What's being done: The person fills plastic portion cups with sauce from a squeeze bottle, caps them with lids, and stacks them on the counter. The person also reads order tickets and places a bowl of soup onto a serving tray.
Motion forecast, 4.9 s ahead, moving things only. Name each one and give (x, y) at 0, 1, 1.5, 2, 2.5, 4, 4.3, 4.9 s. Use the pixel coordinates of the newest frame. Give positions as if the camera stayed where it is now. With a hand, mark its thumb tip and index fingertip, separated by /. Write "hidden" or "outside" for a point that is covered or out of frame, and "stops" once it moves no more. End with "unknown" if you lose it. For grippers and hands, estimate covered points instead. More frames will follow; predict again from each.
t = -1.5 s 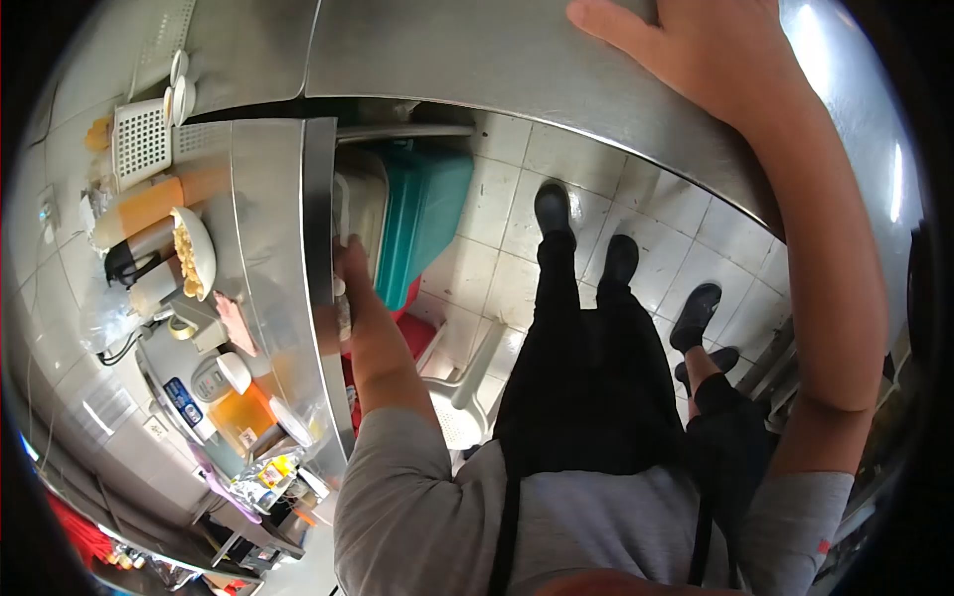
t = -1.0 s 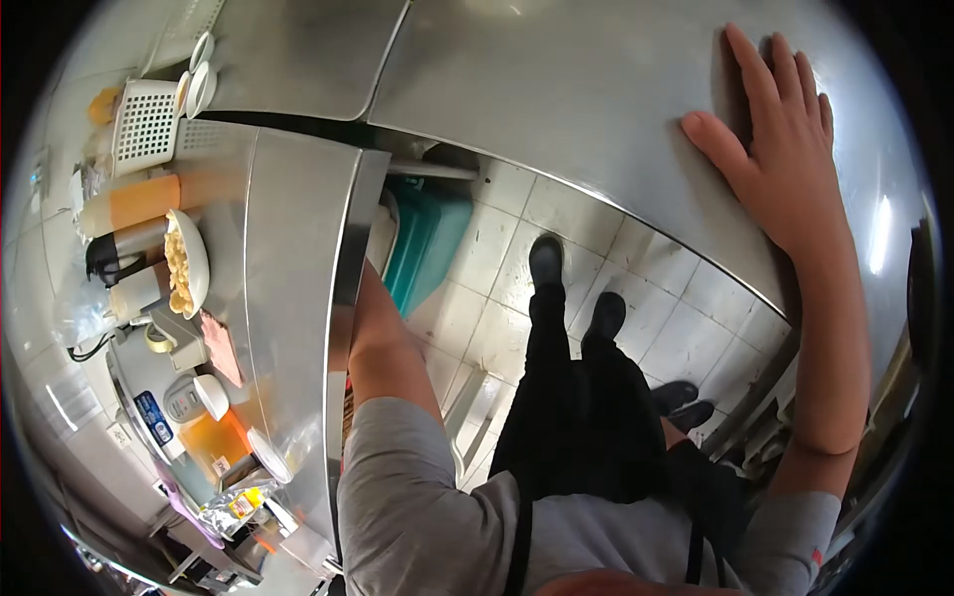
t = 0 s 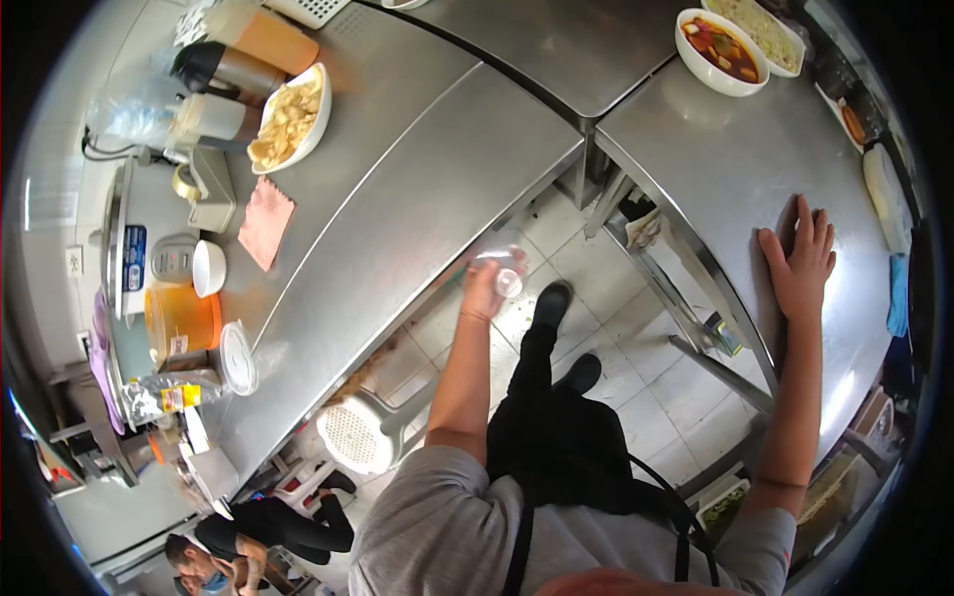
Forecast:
stack of clear portion cups: (504, 273) (245, 258) (252, 255) stops
clear portion cup with lid: hidden hidden (237, 253) (224, 237) (216, 255) (254, 180) (269, 205) (313, 177)
squeeze bottle of brown sauce: hidden hidden hidden hidden hidden (240, 9) (315, 32) (291, 58)
left hand: (491, 257)/(507, 243) (248, 266)/(230, 251) (240, 262)/(228, 254) (237, 238)/(221, 234) (229, 251)/(217, 256) (232, 199)/(259, 171) (250, 227)/(274, 191) (328, 192)/(298, 167)
right hand: (768, 232)/(804, 199) (769, 235)/(805, 210) (297, 217)/(285, 191) (233, 228)/(244, 231) (201, 97)/(203, 92) outside (338, 71)/(332, 8) (339, 52)/(272, 75)

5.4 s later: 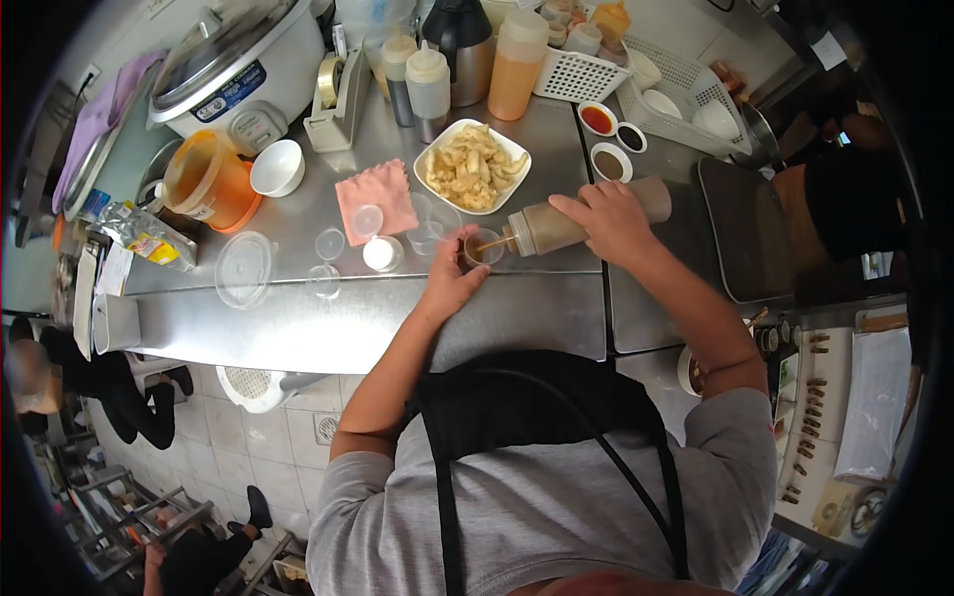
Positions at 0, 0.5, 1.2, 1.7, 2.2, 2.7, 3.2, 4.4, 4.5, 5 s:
clear portion cup with lid: (483, 247) (492, 248) (503, 245) (503, 245) (503, 245) (503, 245) (503, 245) (503, 245) (503, 245) (487, 257)
clear portion cup with lid: (425, 238) (425, 238) (420, 230) (423, 235) (437, 221) (489, 225) (530, 255) (548, 244) (553, 241) (557, 241)
squeeze bottle of brown sauce: (581, 218) (558, 195) (544, 203) (529, 188) (539, 191) (585, 161) stops
left hand: (481, 269)/(471, 227) (493, 268)/(479, 229) (430, 243)/(400, 213) (433, 251)/(405, 219) (453, 236)/(422, 202) (501, 251)/(480, 202) (535, 282)/(529, 229) (397, 218)/(401, 217) (399, 234)/(403, 234) (482, 242)/(492, 256)
right hand: (590, 220)/(559, 200) (571, 230)/(578, 172) (552, 212)/(522, 179) (523, 190)/(491, 178) (553, 202)/(527, 163) (579, 185)/(618, 162) (534, 231)/(519, 247) (550, 227)/(558, 231) (543, 237)/(565, 215) (488, 276)/(499, 239)

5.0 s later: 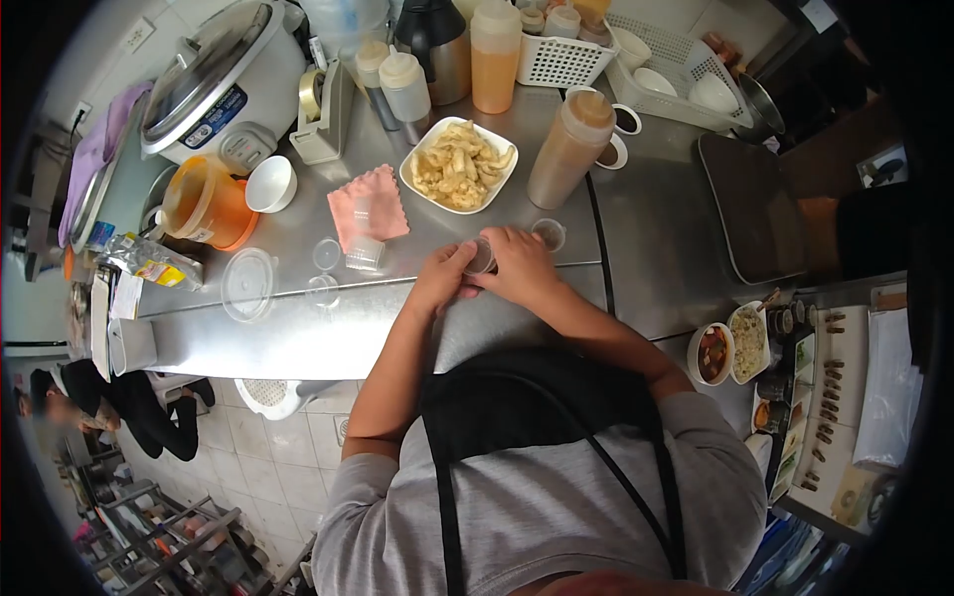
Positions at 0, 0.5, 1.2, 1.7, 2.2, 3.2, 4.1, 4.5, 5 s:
clear portion cup with lid: (479, 256) (479, 254) (506, 248) (541, 246) (541, 246) (541, 246) (541, 246) hidden hidden
clear portion cup with lid: (324, 291) (324, 291) (324, 291) (322, 285) (320, 258) (439, 206) (507, 213) (532, 226) (561, 215)
squeeze bottle of brown sauce: (569, 149) (569, 149) (569, 149) (569, 149) (565, 147) (539, 153) (555, 136) stops
left hand: (470, 241)/(483, 255) (454, 223)/(480, 243) (474, 228)/(476, 237) (339, 292)/(307, 277) (286, 250)/(319, 237) (404, 192)/(447, 196) (484, 181)/(528, 205) (507, 196)/(551, 224) (567, 166)/(563, 208)
right hand: (479, 275)/(488, 237) (481, 254)/(494, 253) (508, 231)/(514, 236) (547, 218)/(555, 223) (556, 169)/(612, 124) (542, 154)/(504, 139) (568, 178)/(554, 181) (536, 210)/(532, 219) (581, 188)/(577, 213)

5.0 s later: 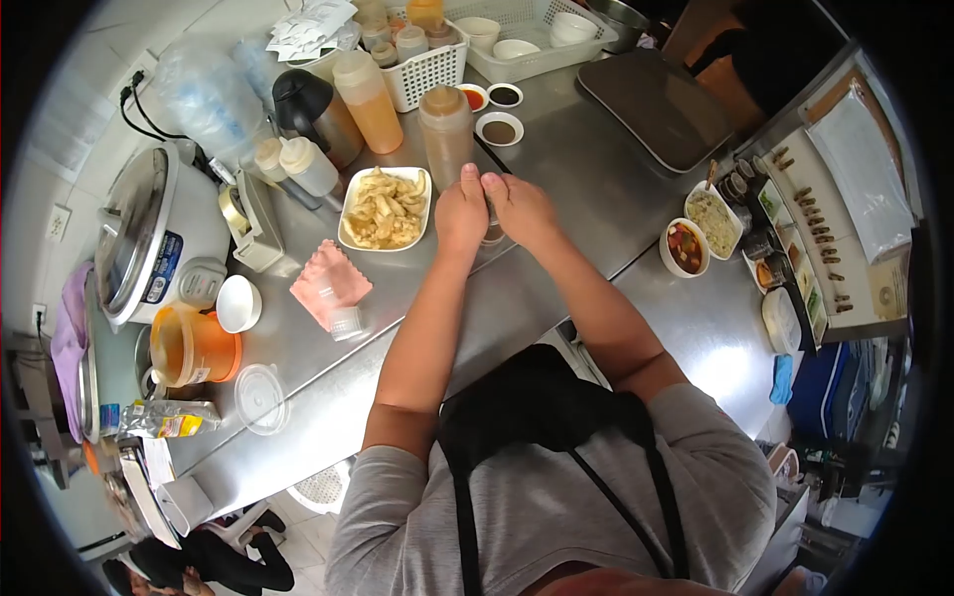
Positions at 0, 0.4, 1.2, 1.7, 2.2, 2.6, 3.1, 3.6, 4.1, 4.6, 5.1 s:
clear portion cup with lid: (484, 206) (487, 213) (491, 226) (491, 226) (491, 226) (491, 226) (491, 226) (491, 226) hidden hidden hidden
white paper order ticket: hidden hidden hidden hidden hidden hidden (141, 101) (181, 376) (271, 548) outside outside
white paper order ticket: hidden hidden hidden hidden hidden (451, 56) (219, 260) (143, 408) (329, 523) outside hidden
left hand: (467, 164)/(483, 199) (491, 185)/(491, 202) outside unknown
right hand: (487, 175)/(498, 197) (500, 192)/(504, 202) (554, 165)/(556, 164) (568, 162)/(572, 161) (618, 15)/(605, 17) outside unknown

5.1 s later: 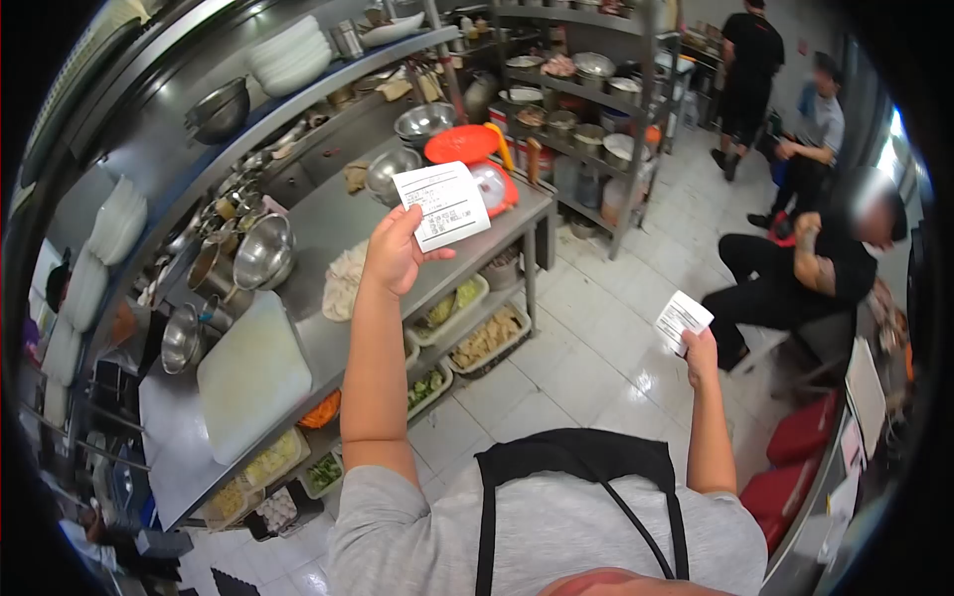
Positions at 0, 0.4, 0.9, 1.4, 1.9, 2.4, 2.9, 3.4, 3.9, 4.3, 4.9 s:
white paper order ticket: (683, 322) (567, 213) (636, 225) (693, 140) (707, 119) (696, 62) outside hidden hidden hidden hidden
white paper order ticket: (441, 204) outside outside hidden hidden hidden hidden hidden hidden hidden hidden
left hand: (414, 204)/(436, 197) outside outside outside (626, 22)/(613, 12) (643, 22)/(622, 16) (656, 17)/(645, 19) (640, 37)/(633, 32) (653, 52)/(641, 44) (660, 134)/(653, 132) (735, 365)/(733, 362)
right hand: (683, 332)/(682, 316) (576, 223)/(568, 211) (641, 229)/(639, 223) (699, 144)/(697, 142) (712, 125)/(710, 121) (702, 67)/(699, 62) outside outside (700, 31)/(702, 32) (666, 94)/(664, 102) (658, 328)/(656, 327)

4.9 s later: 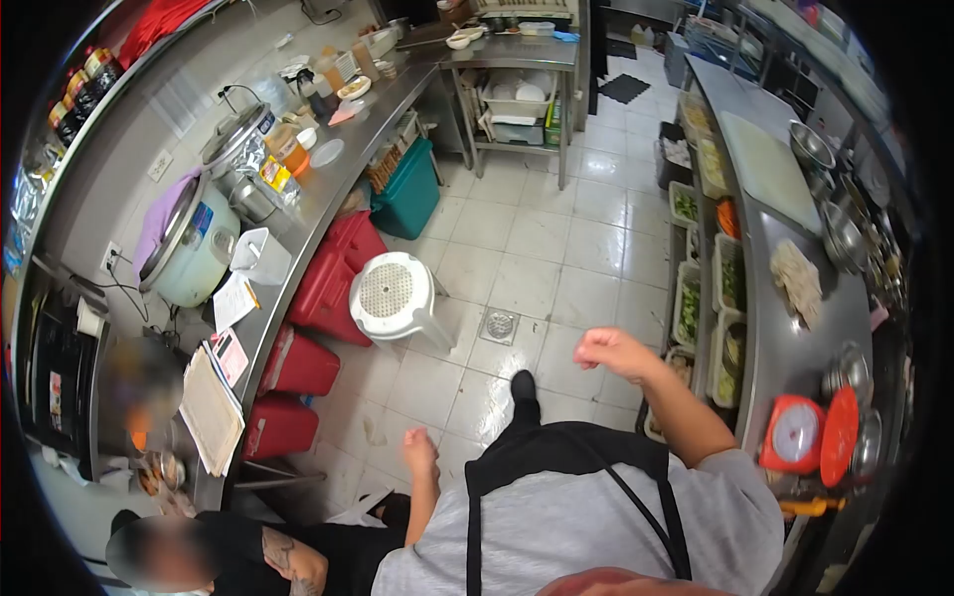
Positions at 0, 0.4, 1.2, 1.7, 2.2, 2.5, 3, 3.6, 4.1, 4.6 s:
stack of clear portion cups: hidden (358, 106) (358, 106) (356, 108) (356, 112) (356, 112) (356, 111) (353, 98) (343, 103) (334, 118)
stack of small white dishes: hidden hidden (386, 48) (386, 48) (388, 54) (381, 34) (369, 59) (360, 43) (360, 43) hidden
left hand: (422, 423)/(426, 427) (431, 196)/(435, 198) (358, 115)/(360, 117) (351, 109)/(351, 111) (347, 112)/(350, 117) (348, 112)/(350, 115) (347, 111)/(349, 114) (355, 98)/(357, 99) (346, 101)/(349, 102) (336, 119)/(339, 119)
right hand: (581, 352)/(581, 359) (572, 209)/(571, 214) (414, 86)/(411, 90) (403, 35)/(404, 39) (388, 52)/(392, 56) (383, 31)/(384, 33) (370, 55)/(369, 52) (374, 31)/(367, 36) (350, 95)/(342, 100) (342, 102)/(332, 101)

